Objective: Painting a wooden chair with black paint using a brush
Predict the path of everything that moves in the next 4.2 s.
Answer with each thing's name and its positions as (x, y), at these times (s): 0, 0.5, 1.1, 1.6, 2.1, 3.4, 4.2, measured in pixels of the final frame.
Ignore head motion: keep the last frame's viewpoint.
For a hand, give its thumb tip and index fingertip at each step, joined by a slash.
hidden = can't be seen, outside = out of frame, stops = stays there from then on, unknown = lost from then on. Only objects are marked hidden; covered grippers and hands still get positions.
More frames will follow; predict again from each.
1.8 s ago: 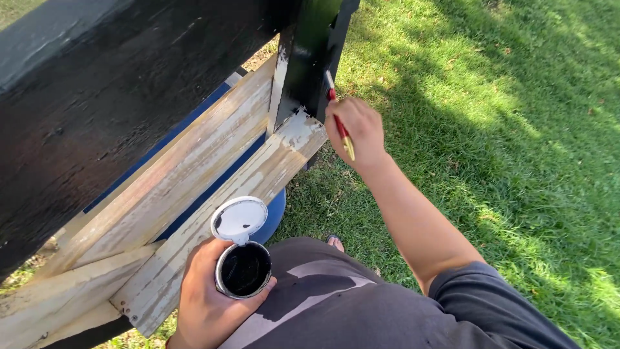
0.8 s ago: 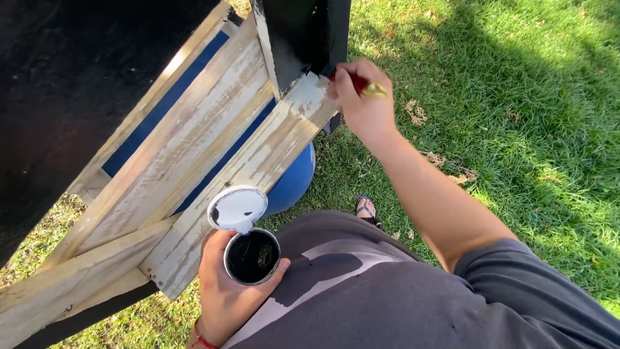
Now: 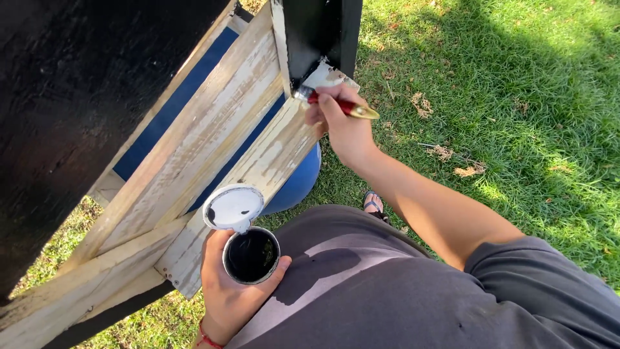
red-handled paintbrush: (334, 104) (364, 100) (341, 103) (339, 97) (353, 98) (373, 69) (338, 122)
right hand: (328, 97)/(320, 95) (358, 93)/(353, 92) (334, 96)/(327, 94) (340, 91)/(332, 88) (348, 88)/(345, 96) (364, 63)/(351, 63) (338, 113)/(331, 116)

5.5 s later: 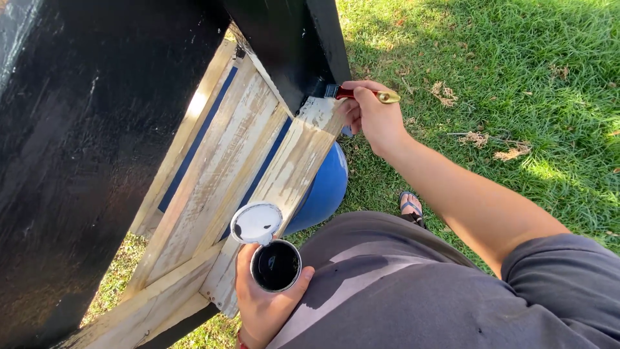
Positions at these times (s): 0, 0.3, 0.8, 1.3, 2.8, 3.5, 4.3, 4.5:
red-handled paintbrush: (354, 94) (346, 67) (355, 97) (427, 39) (353, 109) (335, 104) (343, 102) (348, 108)
right hand: (359, 90)/(341, 87) (365, 61)/(338, 54) (362, 94)/(343, 86) (445, 35)/(409, 19) (346, 111)/(344, 109) (333, 106)/(331, 107) (338, 107)/(323, 104) (332, 125)/(330, 113)

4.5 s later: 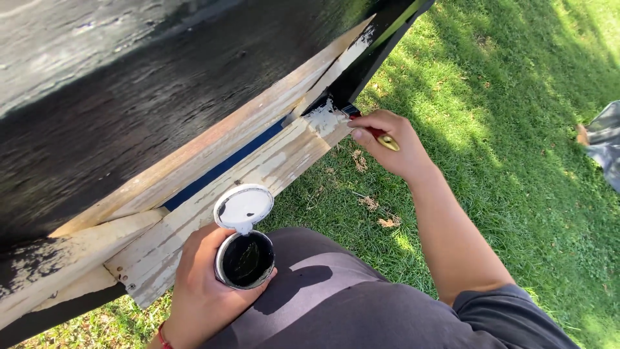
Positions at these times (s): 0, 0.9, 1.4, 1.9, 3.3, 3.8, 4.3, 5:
red-handled paintbrush: (369, 128) (389, 121) (388, 103) (401, 106) (436, 68) (461, 50) outside outside
small pot of black paint with white flip lid: (245, 259) (252, 251) (262, 246) (288, 228) (302, 282) (296, 300) (305, 282) (316, 257)
left hand: (271, 277)/(235, 234) (275, 272)/(242, 223) (286, 267)/(254, 217) (309, 246)/(278, 199) (339, 288)/(279, 264) (335, 306)/(273, 280) (342, 288)/(283, 263) (351, 258)/(290, 241)
right hand: (352, 135)/(347, 126) (382, 120)/(371, 118) (387, 102)/(378, 101) (396, 99)/(396, 102) (432, 62)/(435, 64) (455, 41)/(449, 49) outside outside

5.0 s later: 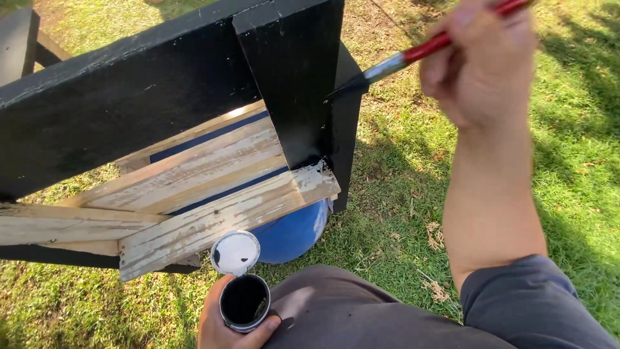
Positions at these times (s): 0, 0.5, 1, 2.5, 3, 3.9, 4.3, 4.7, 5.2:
red-handled paintbrush: (436, 44) (392, 85) (448, 202) outside (167, 259) outside outside outside outside
small pot of black paint with white flip lid: (244, 301) (255, 296) (224, 314) outside outside outside outside outside outside
left hand: (276, 318)/(233, 277) (288, 313)/(249, 275) (255, 319)/(213, 293) outside outside/(77, 335) outside outside outside/(21, 332) outside
right hand: (448, 9)/(437, 31) (373, 80)/(374, 92) (445, 232)/(449, 240) outside/(131, 334) (182, 278)/(173, 258) outside outside outside outside

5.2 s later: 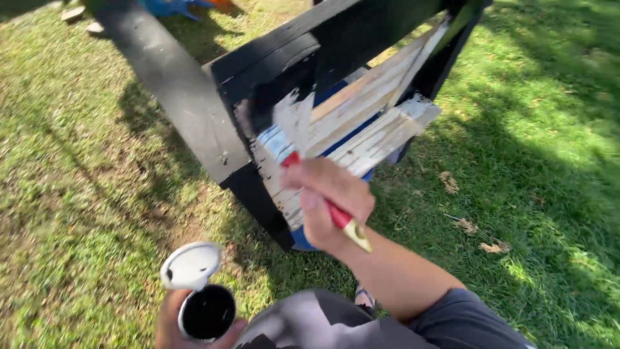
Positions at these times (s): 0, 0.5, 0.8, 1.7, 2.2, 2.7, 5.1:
red-handled paintbrush: (305, 176) (342, 187) (297, 191) (287, 203) (346, 195) (323, 193) (350, 232)
small pot of black paint with white flip lid: (206, 312) (222, 300) (223, 309) (234, 324) (233, 324) (236, 321) (111, 267)
left hand: (242, 322)/(202, 290) (258, 311)/(209, 281) (258, 319)/(208, 289) (266, 340)/(224, 308) (265, 331)/(224, 305) (265, 329)/(227, 301) (149, 268)/(83, 262)
right hand: (314, 187)/(301, 174) (357, 214)/(341, 195) (303, 199)/(288, 189) (287, 217)/(275, 197) (351, 214)/(338, 195) (320, 202)/(309, 183) (358, 278)/(380, 240)

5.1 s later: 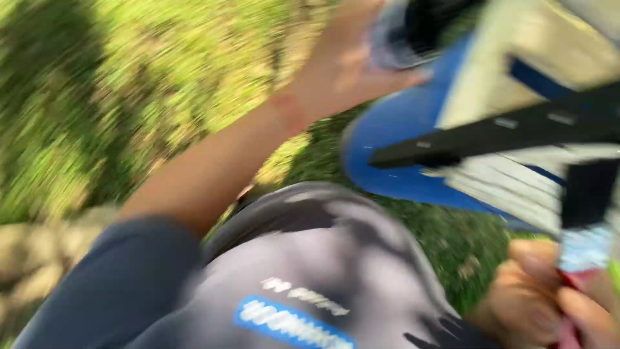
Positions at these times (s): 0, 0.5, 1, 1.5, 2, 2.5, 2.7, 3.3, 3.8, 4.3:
red-handled paintbrush: (581, 276) outside outside outside outside outside outside outside outside outside
small pot of black paint with white flip lid: (418, 29) (359, 150) (369, 153) (365, 159) (369, 157) (365, 156) (359, 149) (354, 151) stops
left hand: (430, 73)/outside (363, 194)/(369, 123) (368, 191)/(378, 123) (364, 196)/(376, 131) (370, 196)/(381, 131) (366, 194)/(375, 125) (361, 189)/(367, 124) (358, 191)/(361, 126) (356, 192)/(363, 125) (353, 192)/(360, 123)
right hand: (532, 302)/(589, 312) outside outside outside outside outside outside outside outside outside/(608, 232)

